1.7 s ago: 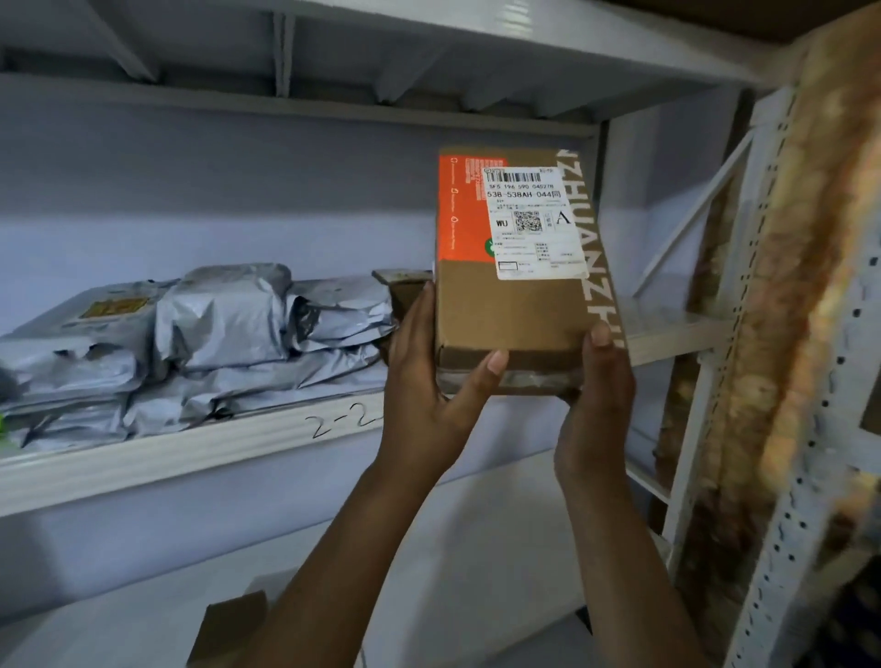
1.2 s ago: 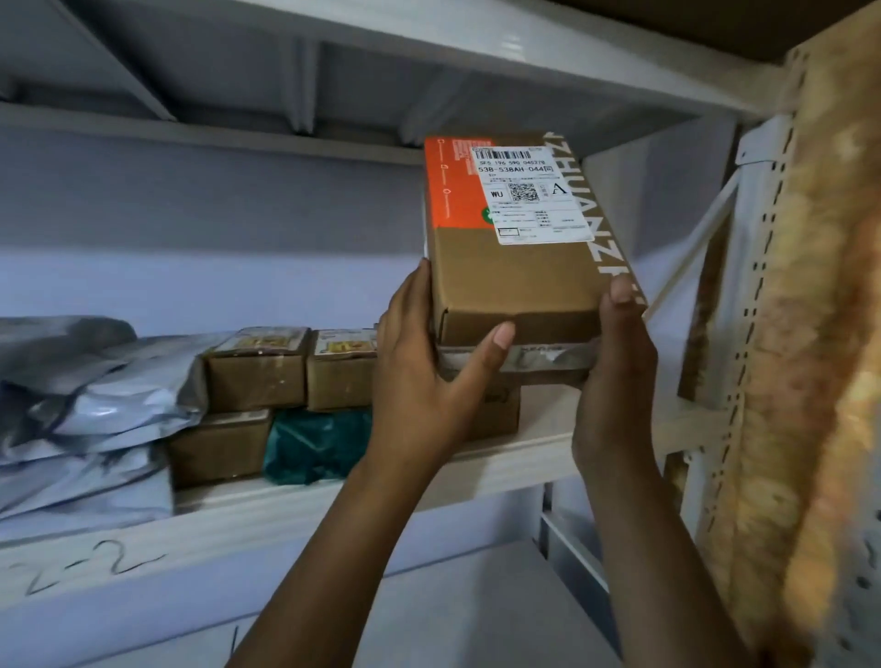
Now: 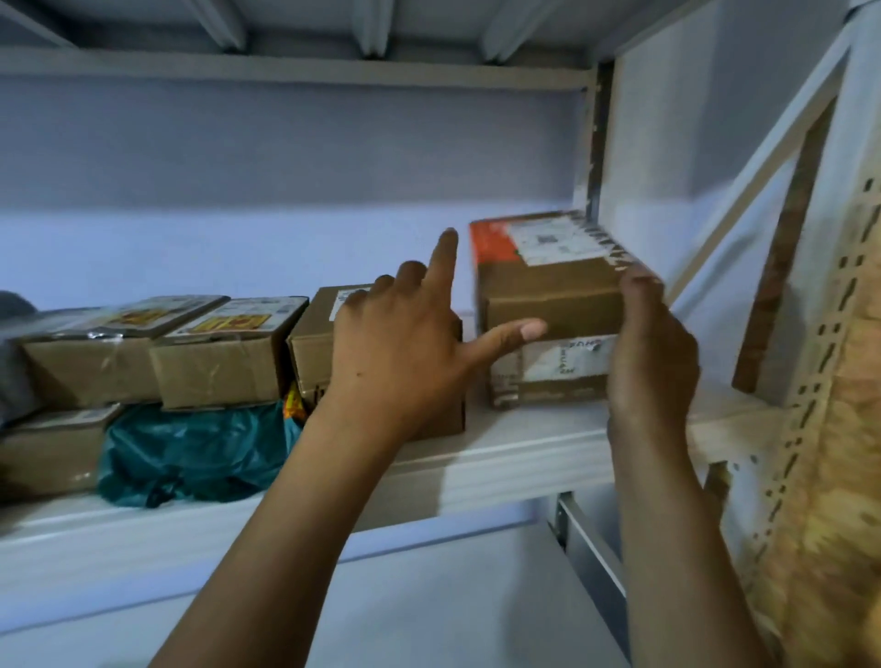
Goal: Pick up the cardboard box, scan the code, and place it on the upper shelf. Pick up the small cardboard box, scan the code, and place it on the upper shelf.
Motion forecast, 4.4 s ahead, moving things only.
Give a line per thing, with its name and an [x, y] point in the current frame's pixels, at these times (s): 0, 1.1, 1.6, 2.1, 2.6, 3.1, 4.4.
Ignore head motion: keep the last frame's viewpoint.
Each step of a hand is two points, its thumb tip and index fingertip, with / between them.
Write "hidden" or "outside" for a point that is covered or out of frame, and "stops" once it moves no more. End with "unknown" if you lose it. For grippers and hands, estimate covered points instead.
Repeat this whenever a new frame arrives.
cardboard box with orange corner: [553, 306] hidden [443, 310] hidden hidden hidden hidden

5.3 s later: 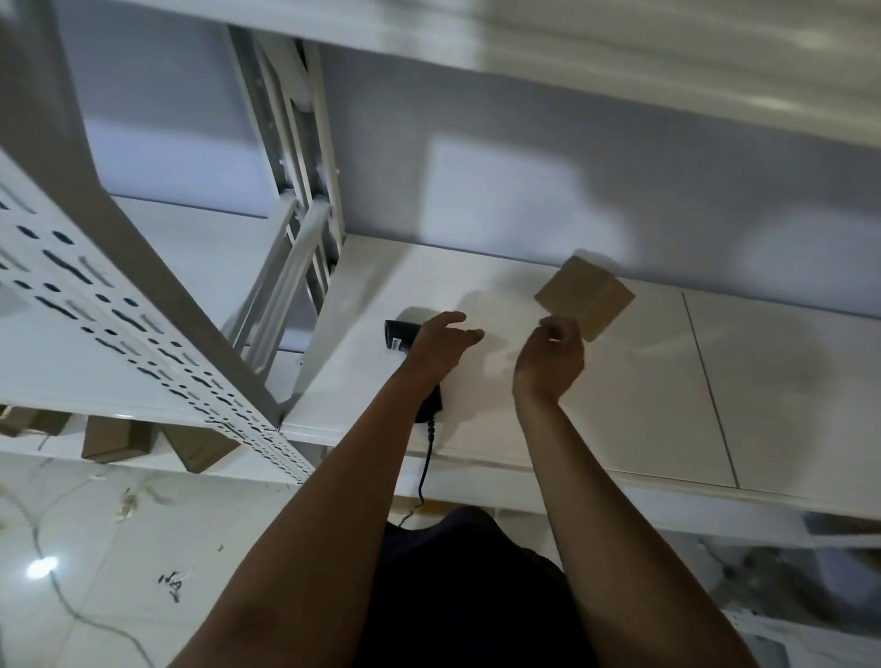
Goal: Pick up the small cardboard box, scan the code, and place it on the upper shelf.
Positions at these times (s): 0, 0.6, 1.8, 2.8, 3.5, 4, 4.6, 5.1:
small cardboard box with white label: [585, 296] [612, 313] [554, 282] [325, 328] [348, 331] [335, 339] stops
black barcode scanner: [417, 365] [417, 365] [417, 365] [426, 366] [425, 336] [393, 349] [392, 354] [398, 359]
left hand: [484, 331]/[469, 319] [588, 329]/[574, 313] [592, 289]/[545, 297] [286, 361]/[333, 343] [317, 360]/[364, 348] [310, 373]/[364, 365] [309, 375]/[365, 358] [314, 379]/[366, 367]
right hand: [544, 340]/[535, 326] [614, 354]/[617, 339] [608, 330]/[625, 286] [416, 392]/[421, 386] [408, 343]/[404, 358] [376, 362]/[377, 375] [375, 367]/[373, 372] [382, 372]/[384, 386]

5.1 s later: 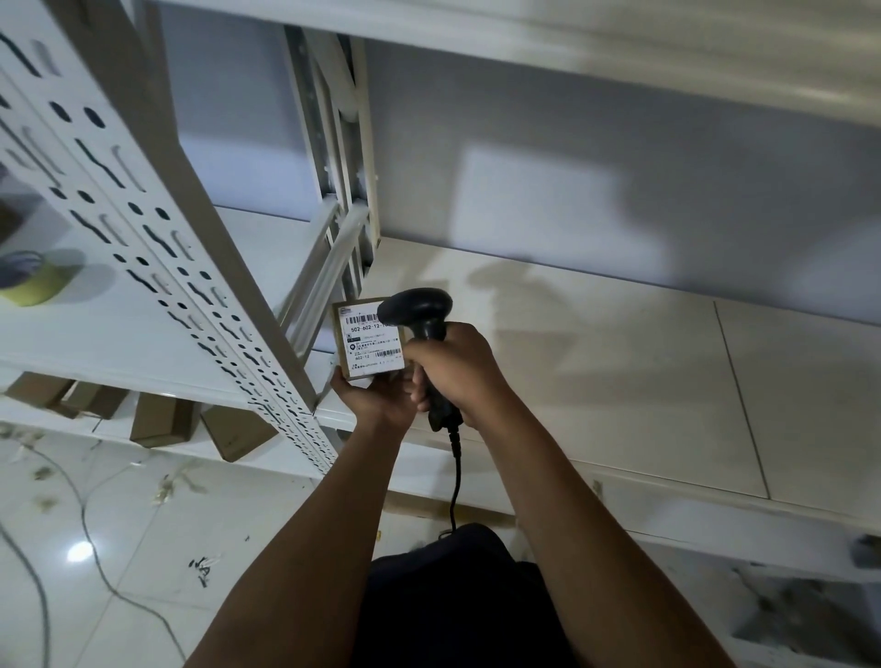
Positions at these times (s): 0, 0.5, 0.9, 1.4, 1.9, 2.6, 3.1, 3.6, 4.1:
small cardboard box with white label: [370, 339] [375, 334] [409, 331] [459, 312] [635, 332] outside hidden hidden hidden
black barcode scanner: [428, 344] [481, 358] [483, 350] [488, 386] [497, 384] [509, 380] stops
left hand: [348, 365]/[397, 356] [349, 351]/[392, 341] [383, 349]/[424, 355] [422, 331]/[464, 342] [574, 350]/[580, 333] outside unknown
right hand: [413, 356]/[414, 368] [471, 366]/[474, 364] [485, 356]/[486, 359] [505, 325]/[490, 332] [697, 351]/[653, 335] outside unknown

